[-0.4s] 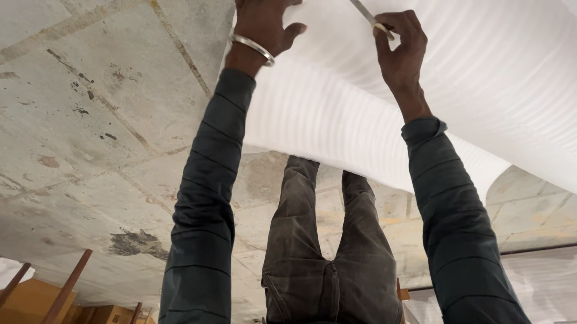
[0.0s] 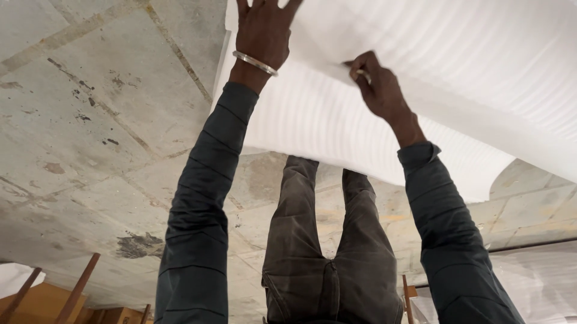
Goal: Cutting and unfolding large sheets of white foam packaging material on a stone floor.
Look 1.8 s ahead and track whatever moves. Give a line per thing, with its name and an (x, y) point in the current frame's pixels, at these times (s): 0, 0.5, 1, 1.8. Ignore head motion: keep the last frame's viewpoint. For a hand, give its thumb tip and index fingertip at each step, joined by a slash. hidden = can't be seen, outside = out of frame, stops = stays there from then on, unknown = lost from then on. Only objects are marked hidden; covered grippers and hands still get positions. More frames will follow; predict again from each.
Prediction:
small metal cutter blade: (355, 68) (373, 99) (390, 148) (394, 142)
large white foam sheet: (397, 76) (362, 102) (348, 126) (346, 130)
left hand: (283, 23)/outside (271, 94)/(270, 95) (236, 140)/(238, 135) (291, 126)/(290, 112)
right hand: (356, 71)/(359, 67) (374, 107)/(381, 102) (391, 153)/(392, 149) (391, 148)/(391, 148)

